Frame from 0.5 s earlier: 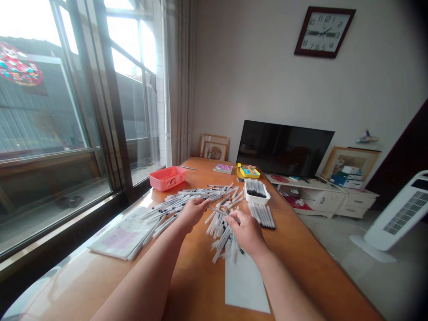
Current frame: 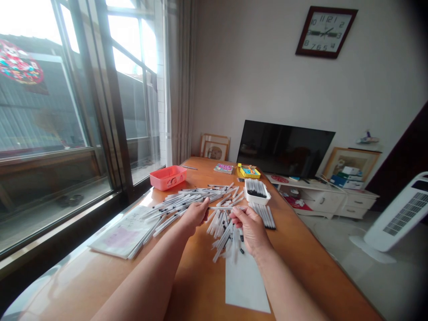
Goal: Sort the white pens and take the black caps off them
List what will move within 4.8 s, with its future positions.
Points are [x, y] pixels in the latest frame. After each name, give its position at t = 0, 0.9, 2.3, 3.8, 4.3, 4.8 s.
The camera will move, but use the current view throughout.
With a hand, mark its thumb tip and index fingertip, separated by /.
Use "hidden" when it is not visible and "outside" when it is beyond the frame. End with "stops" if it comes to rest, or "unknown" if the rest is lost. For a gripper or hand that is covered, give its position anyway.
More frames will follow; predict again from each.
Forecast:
white pen: [223, 209] [241, 210] [232, 220] hidden hidden hidden
left hand: [213, 197]/[207, 213] [212, 211]/[207, 217] [212, 221]/[218, 220] [222, 205]/[221, 206] [228, 215]/[226, 215] [228, 217]/[227, 223]
right hand: [236, 207]/[235, 211] [248, 205]/[249, 209] [229, 221]/[228, 215] [249, 211]/[243, 211] [244, 204]/[236, 208] [242, 203]/[237, 211]

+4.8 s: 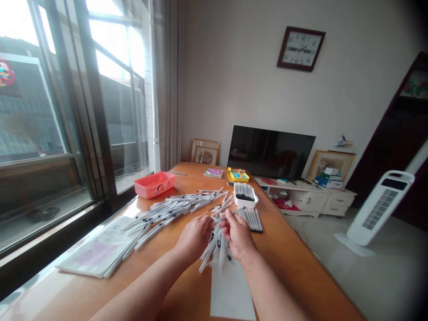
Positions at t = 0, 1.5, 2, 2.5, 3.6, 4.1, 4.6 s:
white pen: [218, 220] [201, 221] [202, 219] [203, 219] [207, 219] [209, 218] [217, 216]
left hand: [214, 223]/[213, 230] [196, 210]/[199, 208] [193, 208]/[190, 213] [193, 210]/[188, 220] [197, 212]/[192, 222] [198, 212]/[195, 223] [193, 211]/[186, 227]
right hand: [227, 209]/[223, 217] [207, 225]/[201, 236] [206, 226]/[210, 230] [213, 222]/[215, 227] [217, 220]/[220, 223] [221, 217]/[224, 219] [226, 217]/[230, 216]

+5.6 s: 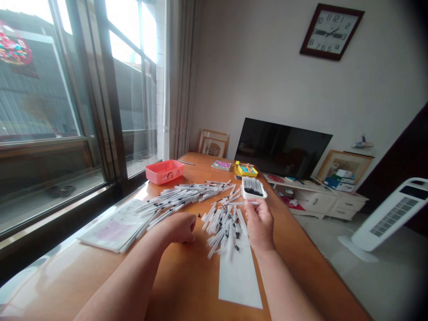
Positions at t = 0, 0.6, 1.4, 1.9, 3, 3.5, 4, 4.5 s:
white pen: [242, 203] [236, 202] [216, 221] [246, 198] hidden hidden hidden hidden
left hand: [189, 240]/[191, 233] [196, 230]/[199, 226] [199, 226]/[199, 223] [216, 225]/[222, 217] [216, 229]/[215, 224] [218, 234]/[219, 225] [217, 227]/[216, 225] [217, 210]/[216, 214]
right hand: [250, 202]/[249, 202] [239, 204]/[239, 202] [212, 223]/[213, 217] [251, 197]/[250, 194] [230, 195]/[233, 195] unknown

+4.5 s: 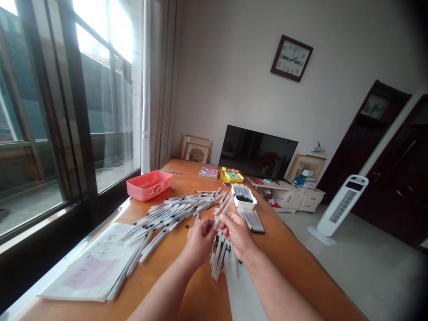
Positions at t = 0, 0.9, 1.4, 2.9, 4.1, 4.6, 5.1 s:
white pen: [223, 211] [235, 219] [254, 212] [214, 224] stops
left hand: [221, 227]/[218, 230] [229, 230]/[223, 240] [228, 226]/[224, 240] [208, 212]/[207, 211] [205, 215]/[200, 224] [206, 216]/[201, 225] [204, 212]/[197, 230]
right hand: [221, 214]/[222, 220] [234, 213]/[231, 221] [249, 209]/[245, 216] [219, 232]/[213, 243] [219, 234]/[218, 234] [220, 233]/[219, 233] [231, 221]/[228, 221]

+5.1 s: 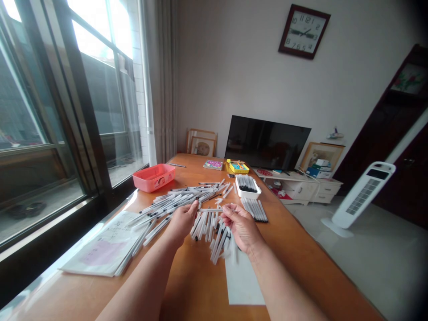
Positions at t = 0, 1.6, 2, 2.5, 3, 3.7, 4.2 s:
white pen: [211, 210] [251, 201] [224, 212] [219, 213] [212, 215] [249, 187] hidden
left hand: [200, 201]/[194, 218] [200, 215]/[200, 216] [198, 216]/[200, 215] [194, 216]/[197, 213] [196, 215]/[199, 212] [212, 228]/[214, 221] [212, 225]/[211, 218]
right hand: [226, 208]/[225, 209] [256, 199]/[257, 199] [223, 216]/[225, 215] [193, 255]/[197, 254] [216, 220]/[212, 220] [254, 191]/[254, 187] unknown

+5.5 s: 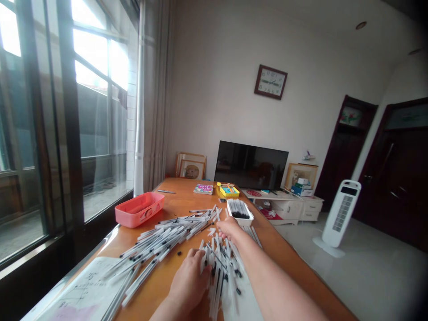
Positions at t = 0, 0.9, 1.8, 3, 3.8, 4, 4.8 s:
white pen: [218, 217] [200, 244] [163, 234] [203, 249] [213, 246] [214, 246] [219, 244]
left hand: [207, 266]/[209, 258] [201, 240]/[201, 243] [177, 230]/[174, 237] [191, 234]/[193, 229] [205, 239]/[197, 253] [206, 238]/[198, 261] [209, 243]/[204, 254]
right hand: [216, 225]/[219, 225] [213, 253]/[208, 262] [217, 254]/[216, 261] [216, 257]/[210, 274] [229, 241]/[227, 247] [230, 241]/[228, 243] [234, 239]/[232, 242]

